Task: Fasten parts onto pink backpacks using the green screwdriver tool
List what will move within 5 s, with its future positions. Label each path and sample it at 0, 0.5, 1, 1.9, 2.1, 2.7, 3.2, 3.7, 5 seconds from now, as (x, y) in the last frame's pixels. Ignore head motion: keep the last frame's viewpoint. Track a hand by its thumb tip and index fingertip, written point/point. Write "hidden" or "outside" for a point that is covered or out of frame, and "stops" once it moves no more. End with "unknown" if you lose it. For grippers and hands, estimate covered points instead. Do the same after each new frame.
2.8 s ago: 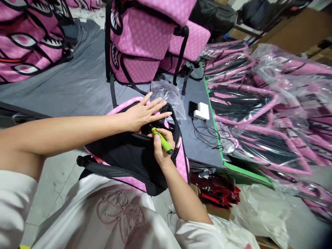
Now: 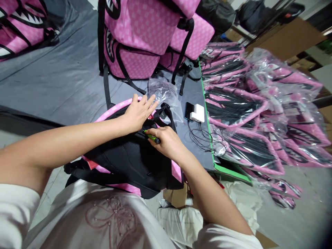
green screwdriver: (153, 138) (152, 137) (150, 138) (151, 136) (151, 137) (152, 138) (150, 139) (150, 138) (139, 127)
pink backpack with black back panel: (130, 151) (129, 151) (129, 151) (128, 153) (129, 154) (135, 164) (137, 165) (137, 164) (136, 153)
left hand: (144, 123)/(158, 103) (143, 123)/(157, 104) (144, 123)/(156, 103) (143, 118)/(156, 104) (143, 120)/(156, 104) (128, 127)/(156, 104) (127, 123)/(156, 107) (129, 119)/(150, 101) (127, 115)/(140, 91)
right hand: (148, 138)/(142, 136) (148, 138)/(143, 135) (146, 137)/(143, 134) (147, 136)/(144, 132) (148, 137)/(145, 132) (149, 139)/(145, 134) (148, 140)/(144, 135) (148, 139)/(144, 134) (137, 128)/(135, 124)

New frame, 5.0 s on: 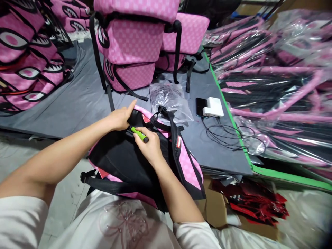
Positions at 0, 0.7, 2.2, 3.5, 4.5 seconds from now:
green screwdriver: (139, 134) (145, 136) (139, 134) (141, 135) (187, 120)
right hand: (136, 135)/(135, 131) (139, 136)/(137, 131) (139, 137)/(133, 131) (137, 135)/(132, 130) (171, 115)/(170, 115)

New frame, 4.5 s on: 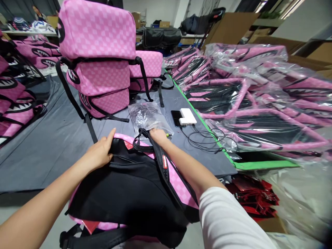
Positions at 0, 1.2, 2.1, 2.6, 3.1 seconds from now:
green screwdriver: (168, 136) hidden (149, 156) (179, 226) hidden
pink backpack with black back panel: (132, 190) (129, 207) (125, 207) (155, 219) hidden
left hand: (111, 154)/(114, 129) (102, 172)/(96, 153) (100, 171)/(94, 153) (126, 221)/(130, 187) unknown
right hand: (152, 133)/(152, 133) (122, 165)/(120, 166) (128, 168)/(126, 168) (173, 237)/(169, 229) outside/(286, 146)

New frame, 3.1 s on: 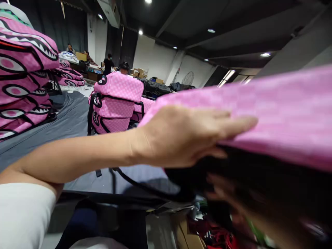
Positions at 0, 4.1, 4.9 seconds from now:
pink backpack with black back panel: (249, 149) (119, 72) (119, 72)
pink backpack with black back panel: (27, 50) (46, 189) (72, 189)
left hand: (229, 153)/(250, 121) (16, 174)/(21, 170) (49, 186)/(53, 169)
right hand: (212, 178)/(204, 160) (89, 174)/(87, 170) (105, 191)/(115, 179)

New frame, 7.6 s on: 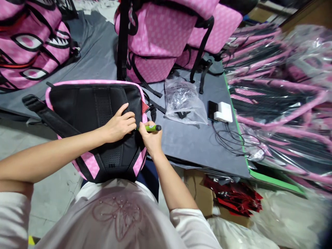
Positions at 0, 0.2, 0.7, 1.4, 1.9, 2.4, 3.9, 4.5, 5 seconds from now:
green screwdriver: (151, 128) (152, 128) (154, 129) (175, 188) (159, 134) hidden (158, 149) (159, 158) (164, 150)
pink backpack with black back panel: (100, 130) (100, 130) (102, 129) (136, 153) (140, 136) hidden (149, 162) (151, 161) (144, 156)
stack of pink shark-face backpacks: (32, 43) (32, 43) (32, 43) (32, 43) (32, 43) outside (58, 78) stops
left hand: (133, 128)/(132, 130) (133, 128)/(132, 129) (133, 127)/(133, 128) (156, 140)/(146, 129) (43, 86)/(41, 80) (18, 89)/(7, 86) (149, 125)/(170, 98) (143, 130)/(168, 101) (145, 129)/(168, 107)
right hand: (142, 123)/(144, 131) (143, 122)/(145, 130) (143, 123)/(144, 131) (159, 157)/(165, 152) (152, 127)/(155, 116) unknown

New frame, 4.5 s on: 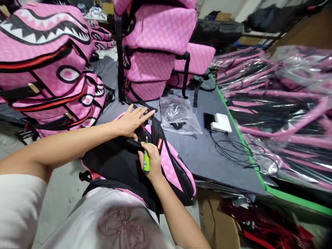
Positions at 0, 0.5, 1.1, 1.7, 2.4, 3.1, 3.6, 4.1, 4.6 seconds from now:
green screwdriver: (146, 159) (150, 152) (151, 142) (145, 142) stops
pink backpack with black back panel: (140, 163) (136, 160) (133, 158) (131, 157) stops
left hand: (136, 137)/(153, 112) (138, 136)/(154, 117) (134, 133)/(147, 111) (135, 132)/(144, 112) stops
right hand: (141, 152)/(140, 145) (142, 148)/(147, 139) (143, 139)/(142, 139) (140, 142)/(134, 140) (140, 142)/(133, 140) (141, 143)/(135, 141) (141, 143)/(133, 142) (139, 142)/(133, 141) (141, 144)/(137, 141)

